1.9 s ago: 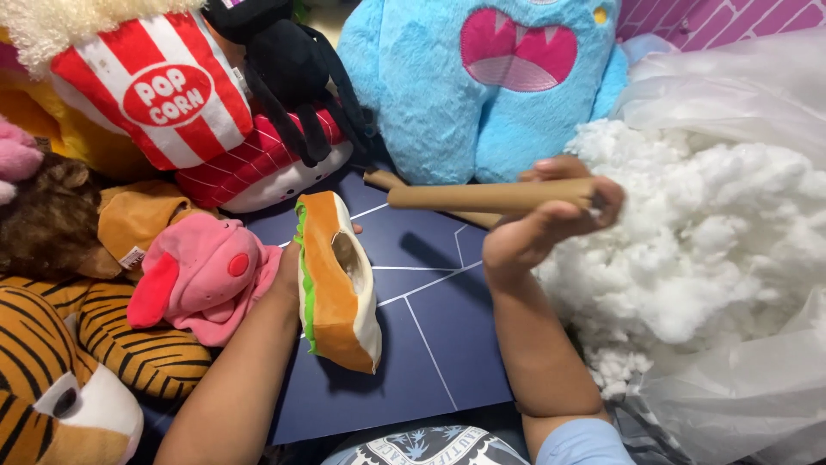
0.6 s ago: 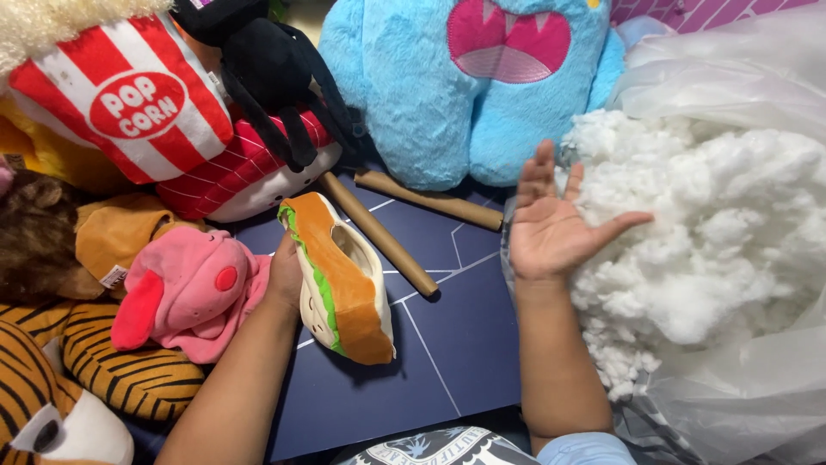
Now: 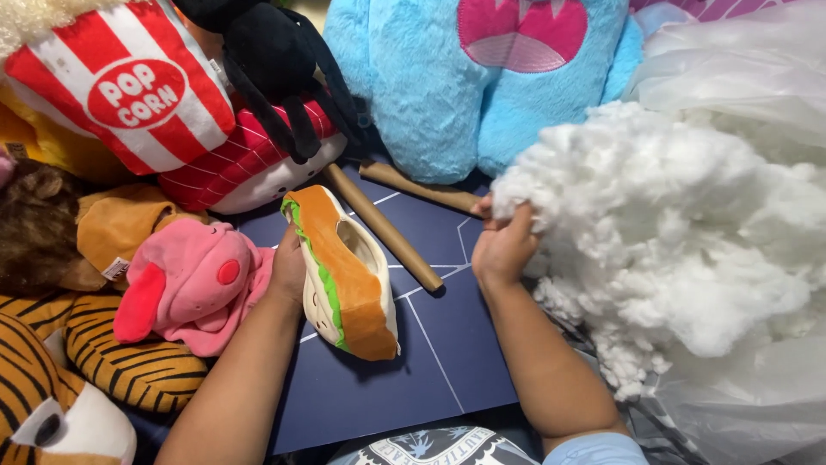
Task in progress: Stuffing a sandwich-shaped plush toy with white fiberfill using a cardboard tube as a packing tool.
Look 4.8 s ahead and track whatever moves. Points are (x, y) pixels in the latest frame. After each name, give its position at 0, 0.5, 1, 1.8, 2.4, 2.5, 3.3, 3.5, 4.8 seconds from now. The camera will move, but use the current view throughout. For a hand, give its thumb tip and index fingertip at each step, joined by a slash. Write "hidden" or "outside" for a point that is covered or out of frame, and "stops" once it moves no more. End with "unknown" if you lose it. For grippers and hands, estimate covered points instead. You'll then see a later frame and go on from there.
sandwich-shaped plush toy: (343, 274) (342, 275) (345, 276) (344, 290) (346, 291) (346, 290) (339, 291) (334, 289) (343, 295)
large clump of white fiberfill: (549, 174) (390, 181) (374, 182) (416, 215) stops
wad of white fiberfill: hidden hidden hidden (343, 282) (344, 270) (339, 270) (351, 267) (341, 277) (352, 286)
left hand: (305, 219)/(331, 212) (302, 220)/(330, 217) (305, 218)/(337, 215) (327, 217)/(364, 222) (308, 225)/(336, 226) (302, 228)/(329, 228) (303, 218)/(338, 217) (291, 227)/(317, 222) (291, 236)/(308, 222)
right hand: (523, 194)/(506, 195) (401, 241)/(424, 238) (398, 260)/(393, 224) (361, 319)/(342, 269) (371, 282)/(357, 270) (360, 285)/(349, 274) (348, 300)/(361, 256) (347, 299)/(344, 278) (363, 287)/(350, 270)

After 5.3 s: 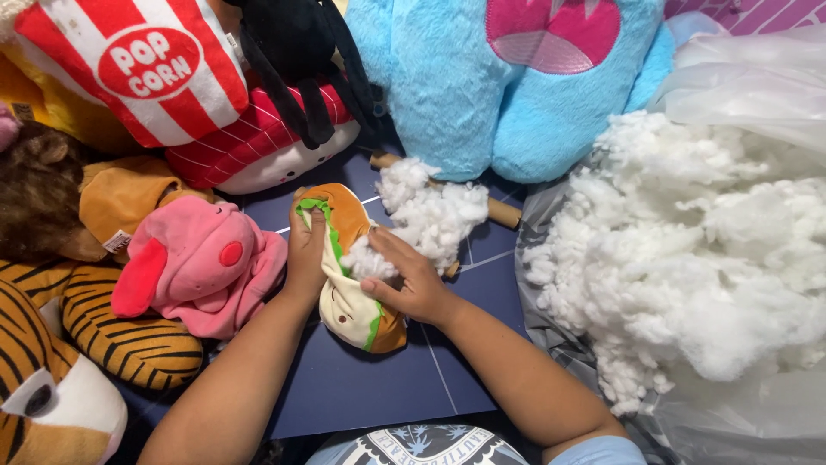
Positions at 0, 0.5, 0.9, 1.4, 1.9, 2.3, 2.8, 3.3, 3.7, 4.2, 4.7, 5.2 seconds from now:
cardboard tube: (378, 234) (378, 234) (378, 234) (378, 234) (378, 234) (378, 234) (378, 234) (378, 234) (378, 234) (378, 234) (378, 234) (409, 242)
wad of white fiberfill: (368, 261) (372, 264) (373, 262) (376, 277) (374, 238) (380, 256) (377, 253) (372, 246) (363, 274) (366, 251) (358, 264) (372, 242)
left hand: (313, 210)/(318, 201) (328, 215)/(331, 201) (316, 213)/(315, 201) (358, 214)/(344, 220) (289, 190)/(302, 196) (333, 209)/(304, 204) (296, 206)/(286, 213) (304, 206)/(289, 212) (293, 208)/(285, 212) (276, 209)/(272, 217) (290, 211)/(279, 218) (277, 203)/(280, 208)
right hand: (364, 286)/(369, 236) (375, 265)/(366, 242) (355, 290)/(353, 232) (365, 303)/(378, 294) (402, 271)/(387, 242) (375, 287)/(366, 257) (405, 258)/(390, 229) (376, 260)/(388, 250) (351, 326)/(342, 295) (369, 260)/(390, 263) (358, 304)/(376, 296) (395, 237)/(398, 209)

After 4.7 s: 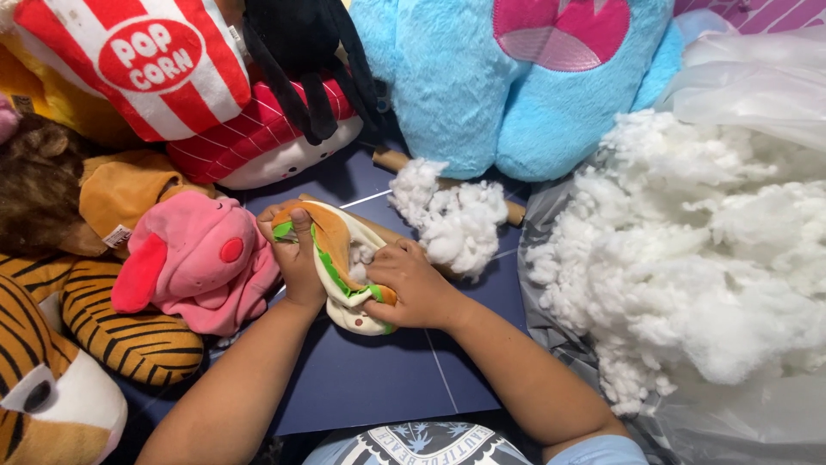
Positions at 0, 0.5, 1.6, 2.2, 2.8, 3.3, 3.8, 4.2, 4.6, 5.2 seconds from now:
sandwich-shaped plush toy: (338, 269) (351, 263) (360, 272) (360, 272) (357, 276) (360, 274) stops
cardboard tube: (385, 234) (411, 240) (438, 213) (478, 214) (427, 216) (458, 228) (488, 234) (471, 214) (473, 220) (462, 186)
wad of white fiberfill: (360, 262) (374, 240) hidden hidden hidden hidden hidden hidden hidden hidden
left hand: (292, 208)/(281, 215) (279, 200)/(282, 205) (337, 204)/(347, 209) (330, 202)/(342, 211) (334, 209)/(346, 211) (332, 208)/(343, 208) (331, 210)/(343, 208) (334, 212)/(345, 210) (330, 210)/(342, 212) (314, 211)/(335, 215)
right hand: (360, 302)/(377, 295) (397, 236)/(400, 207) (395, 242)/(401, 223) (448, 224)/(443, 211) (389, 249)/(390, 234) (397, 255)/(400, 240) (432, 248)/(430, 234) (412, 246)/(429, 210) (483, 192)/(506, 168) (484, 146)/(494, 141)

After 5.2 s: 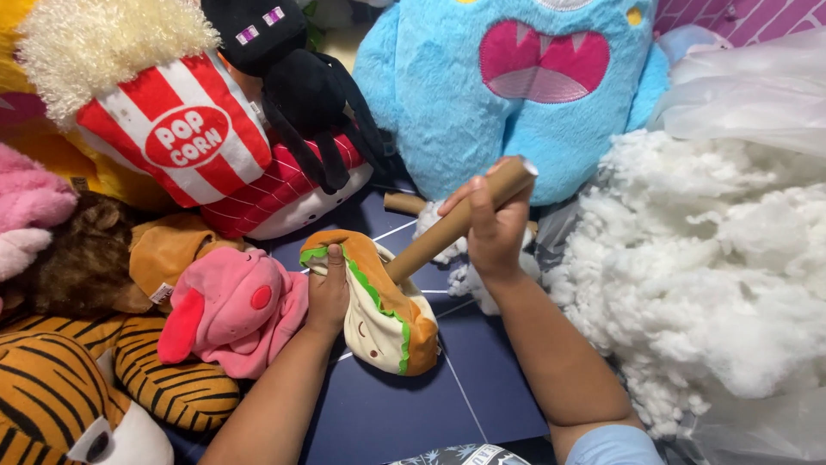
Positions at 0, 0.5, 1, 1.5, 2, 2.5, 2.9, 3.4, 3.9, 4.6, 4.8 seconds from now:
cardboard tube: (458, 221) (468, 218) (466, 227) (438, 239) (423, 245) (422, 254) (444, 251) (444, 244) (422, 256) (465, 247) (420, 258)
left hand: (331, 252)/(350, 254) (325, 244)/(342, 261) (320, 245)/(340, 255) (325, 248)/(342, 258) (317, 245)/(336, 254) (322, 241)/(348, 247) (313, 249)/(362, 241) (311, 253)/(358, 248) (304, 251)/(346, 245) (293, 247)/(328, 258) (297, 249)/(331, 260)
right hand: (480, 179)/(489, 174) (501, 174)/(507, 169) (486, 180)/(494, 178) (430, 203)/(435, 198) (414, 231)/(430, 221) (412, 244)/(429, 234) (469, 238)/(480, 229) (460, 223)/(469, 211) (417, 223)/(425, 216) (472, 222)/(481, 214) (405, 234)/(411, 236)

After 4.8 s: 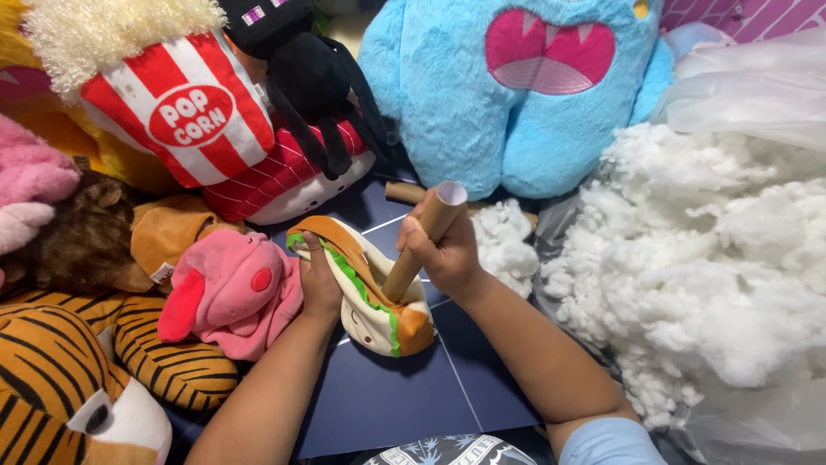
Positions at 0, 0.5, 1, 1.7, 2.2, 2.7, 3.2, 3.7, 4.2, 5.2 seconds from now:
cardboard tube: (421, 243) (418, 246) (412, 241) (421, 246) (430, 237) (410, 235) (434, 226) (457, 225) (426, 286) (426, 286)
right hand: (407, 219)/(413, 221) (396, 220)/(401, 229) (399, 216)/(406, 211) (400, 233)/(408, 237) (413, 229)/(427, 219) (388, 216)/(391, 223) (414, 205)/(422, 198) (423, 188)/(450, 149) (403, 239)/(393, 210) (364, 268)/(374, 240)

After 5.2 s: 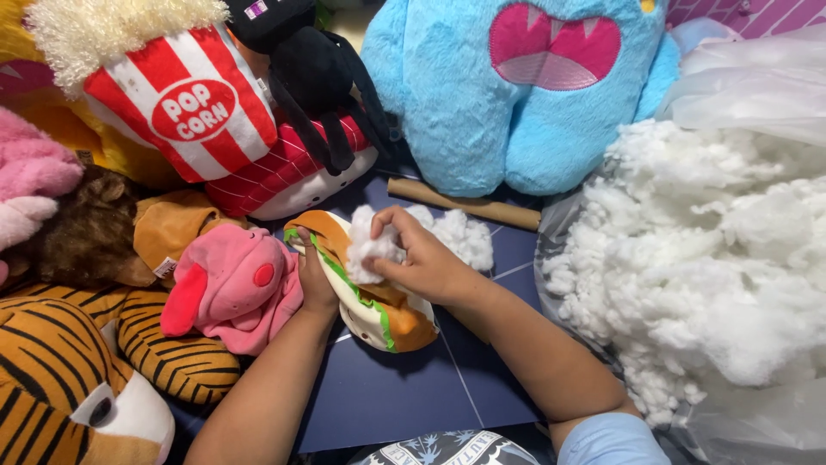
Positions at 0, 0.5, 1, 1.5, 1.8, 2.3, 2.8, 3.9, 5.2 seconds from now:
cardboard tube: (435, 287) (435, 287) (435, 287) (435, 287) (436, 289) (500, 165) (503, 169) (435, 206) (413, 213)
small wad of white fiberfill: (370, 245) (378, 268) (379, 249) (379, 250) (375, 251) (379, 254) (383, 258) hidden hidden
right hand: (367, 263)/(376, 236) (389, 284)/(387, 285) (385, 255)/(387, 239) (404, 240)/(413, 253) (401, 268)/(402, 240) (473, 184)/(486, 120) (513, 141)/(529, 123) (402, 214)/(413, 198) (382, 226)/(394, 211)

